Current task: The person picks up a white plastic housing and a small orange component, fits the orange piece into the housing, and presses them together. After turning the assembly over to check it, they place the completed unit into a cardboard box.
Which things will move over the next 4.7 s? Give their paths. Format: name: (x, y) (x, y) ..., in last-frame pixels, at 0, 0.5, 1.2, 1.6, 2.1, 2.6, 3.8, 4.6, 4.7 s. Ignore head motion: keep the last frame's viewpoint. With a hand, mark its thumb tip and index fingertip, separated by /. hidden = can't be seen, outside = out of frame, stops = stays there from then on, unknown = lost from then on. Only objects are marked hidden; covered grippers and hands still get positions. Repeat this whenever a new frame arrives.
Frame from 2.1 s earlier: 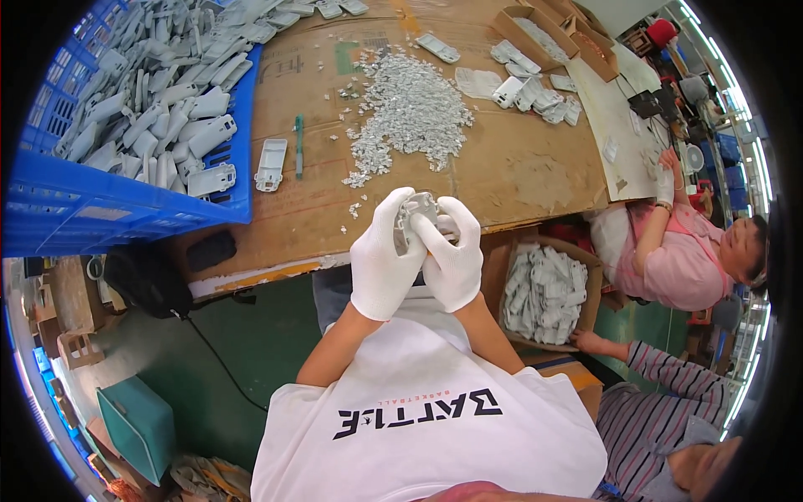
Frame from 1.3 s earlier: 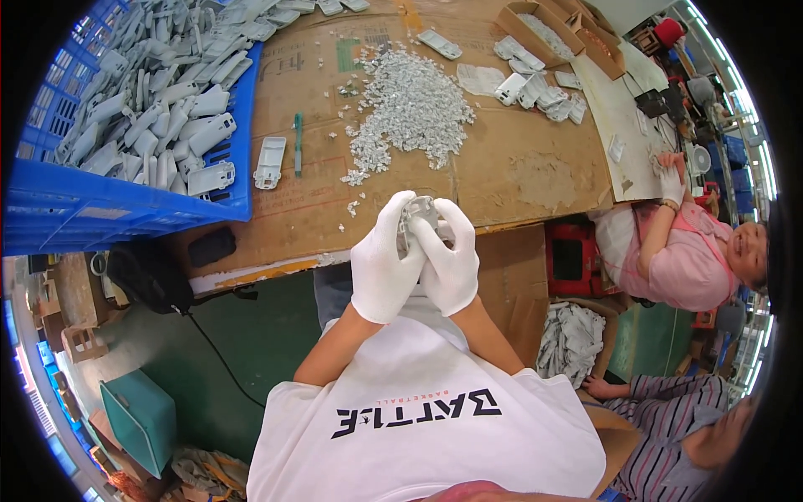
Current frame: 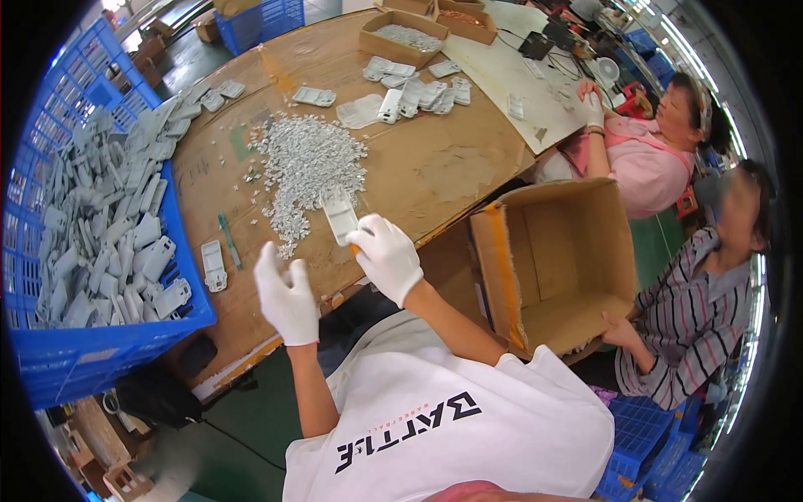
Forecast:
white plastic housing: (340, 218) (358, 242) (485, 113) (492, 84) (503, 71) stops
white plastic housing: (516, 107) (516, 107) (516, 107) (516, 107) (486, 120) (440, 143) (394, 205) (518, 102) (518, 102)
small orange tool: (355, 248) (378, 282) (489, 130) (492, 120) (493, 110) (445, 178) hidden hidden hidden
left hand: (291, 264)/(268, 246) (243, 266)/(214, 254) (246, 266)/(216, 254) (238, 276)/(212, 262) (231, 274)/(209, 261) (327, 239)/(308, 213) (400, 235)/(392, 207) (231, 275)/(210, 258) (232, 273)/(211, 258)
right hand: (358, 250)/(355, 244) (384, 279)/(380, 273) (492, 133)/(491, 131) (487, 96)/(488, 95) (495, 111)/(505, 105) (451, 184)/(454, 164) (398, 254)/(399, 218) (510, 108)/(518, 107) (511, 109)/(519, 108)

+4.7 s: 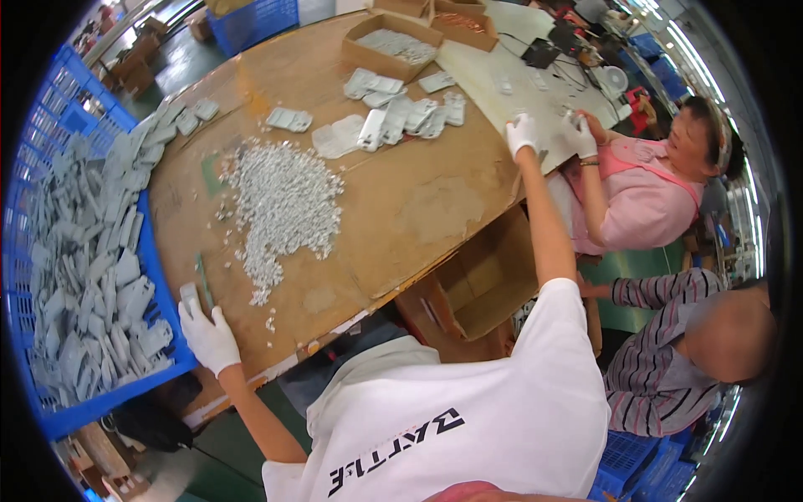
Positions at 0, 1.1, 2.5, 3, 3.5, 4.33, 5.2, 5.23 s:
white plastic housing: (191, 297) (210, 332) (321, 300) (319, 303) (334, 299) (329, 303) (326, 322) (326, 323)
small orange tool: hidden (361, 241) (338, 283) (327, 292) (343, 288) (347, 298) (346, 311) (346, 312)
left hand: (212, 310)/(190, 296) (214, 325)/(188, 303) (316, 296)/(299, 269) (325, 294)/(312, 274) (337, 299)/(328, 274) (326, 295)/(319, 287) (329, 312)/(322, 308) (328, 312)/(321, 309)
right hand: (507, 122)/(516, 120) (367, 242)/(360, 237) (340, 277)/(334, 270) (334, 288)/(321, 287) (341, 286)/(333, 265) (347, 298)/(332, 282) (347, 311)/(336, 299) (347, 312)/(335, 299)

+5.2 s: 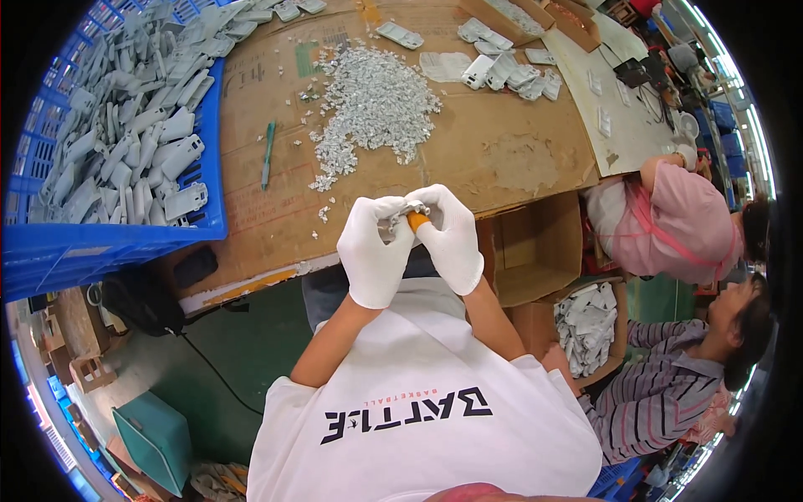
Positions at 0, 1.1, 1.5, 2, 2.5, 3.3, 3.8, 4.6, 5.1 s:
white plastic housing: (399, 221) (393, 223) (404, 222) (405, 218) (406, 223) (413, 223) (410, 222) (404, 196) (563, 122)
small orange tool: (417, 221) (415, 223) (422, 222) (409, 225) (408, 225) (425, 258) (425, 264) (520, 173) (550, 143)
left hand: (400, 214)/(397, 206) (398, 218)/(395, 208) (407, 226)/(408, 204) (401, 232)/(403, 197) (402, 234)/(405, 198) (406, 231)/(397, 193) (405, 236)/(400, 194) (400, 207)/(390, 176) (257, 179)/(235, 157)
right hand: (417, 222)/(411, 203) (413, 221)/(412, 211) (420, 220)/(417, 211) (411, 227)/(401, 212) (412, 227)/(406, 218) (419, 254)/(411, 222) (423, 260)/(409, 223) (413, 250)/(408, 226) (553, 142)/(554, 132)

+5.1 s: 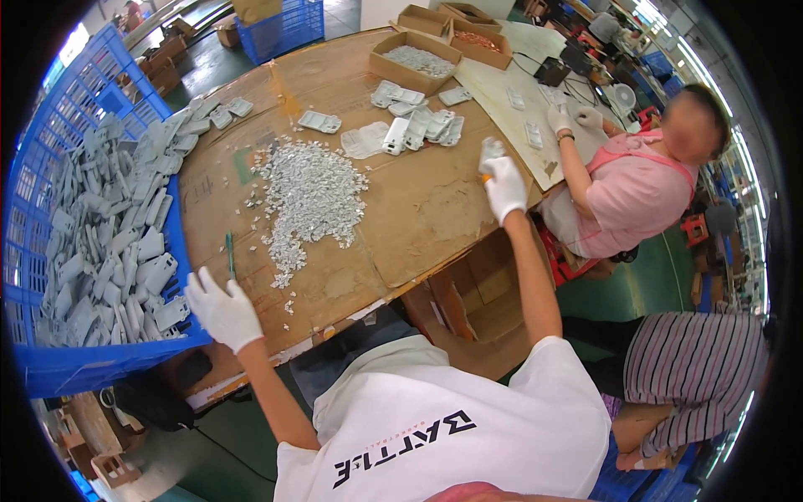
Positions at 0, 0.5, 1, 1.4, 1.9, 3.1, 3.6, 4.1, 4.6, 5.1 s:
white plastic housing: (491, 154) (533, 137) stops
white plastic housing: (172, 312) (165, 319) (205, 309) (252, 296) (257, 297) (283, 323) (279, 313) (285, 313) (281, 318) (283, 332)
small orange tool: (486, 178) (416, 194) (369, 220) (390, 231) (384, 226) (306, 291) (311, 283) (321, 286) (329, 293) (323, 303)
left hand: (228, 285)/(205, 269) (188, 293)/(178, 279) (225, 293)/(218, 268) (272, 307)/(271, 291) (270, 303)/(247, 297) (283, 283)/(291, 278) (294, 287)/(291, 274) (304, 295)/(298, 281) (302, 296)/(296, 288) (302, 304)/(299, 304)
right hand: (489, 176)/(487, 166) (425, 190)/(416, 179) (373, 220)/(369, 214) (390, 231)/(387, 223) (386, 222)/(384, 222) (310, 290)/(297, 285) (313, 277)/(302, 266) (323, 282)/(312, 275) (331, 293)/(314, 270) (325, 304)/(313, 293)

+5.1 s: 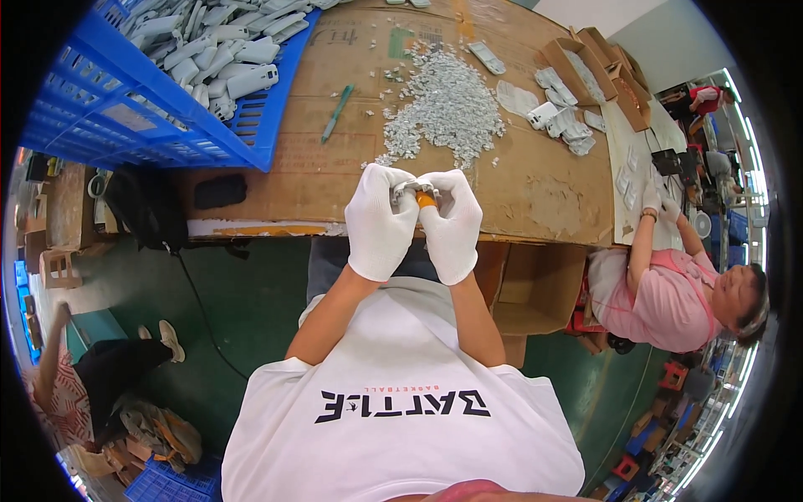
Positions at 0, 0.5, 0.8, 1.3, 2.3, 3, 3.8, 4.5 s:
white plastic housing: (410, 195) (415, 191) (415, 191) (415, 193) (435, 193) (447, 216) (437, 216) (458, 214)
small orange tool: (425, 200) (425, 200) (419, 198) (420, 196) (436, 254) hidden hidden hidden
left hand: (406, 188)/(405, 186) (410, 201)/(409, 179) (407, 202)/(408, 180) (410, 202)/(411, 183) (429, 206)/(432, 180) (446, 219)/(452, 207) (433, 217)/(442, 210) (454, 221)/(458, 202)
right hand: (423, 202)/(424, 185) (427, 201)/(421, 181) (419, 198)/(415, 185) (418, 194)/(416, 187) (436, 247)/(441, 227) (429, 244)/(454, 224) (434, 239)/(446, 230) (449, 244)/(464, 234)

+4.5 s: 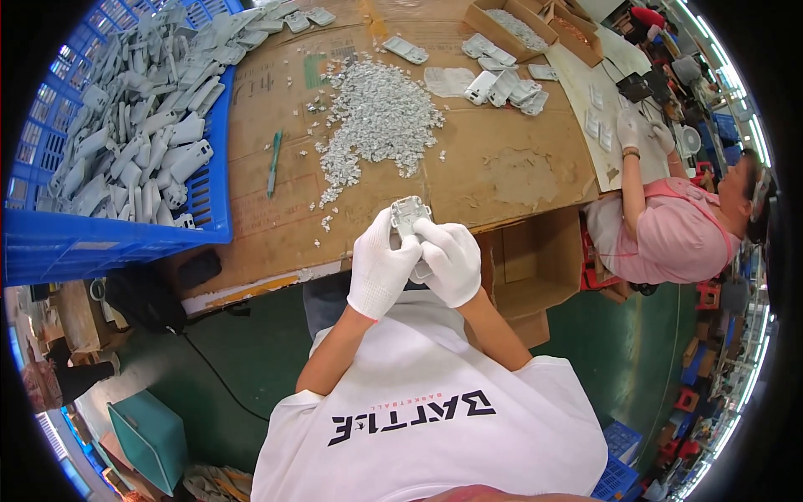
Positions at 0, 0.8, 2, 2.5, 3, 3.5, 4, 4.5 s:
white plastic housing: (412, 226) (550, 122) hidden hidden hidden hidden hidden hidden
white plastic housing: hidden hidden (199, 130) (279, 154) (306, 189) (349, 191) (367, 204) (362, 205)
small orange tool: hidden (537, 148) hidden (461, 169) (449, 172) (424, 162) (373, 193) (376, 203)
left hand: (409, 234)/(409, 213) (340, 187)/(335, 161) (204, 152)/(202, 153) (265, 146)/(267, 142) (309, 183)/(305, 162) (356, 189)/(342, 162) (369, 202)/(357, 168) (358, 204)/(356, 182)
right hand: (415, 257)/(421, 245) (547, 152)/(546, 141) (453, 168)/(444, 164) (462, 167)/(458, 166) (450, 172)/(452, 172) (421, 166)/(425, 158) (380, 187)/(372, 176) (379, 200)/(369, 184)

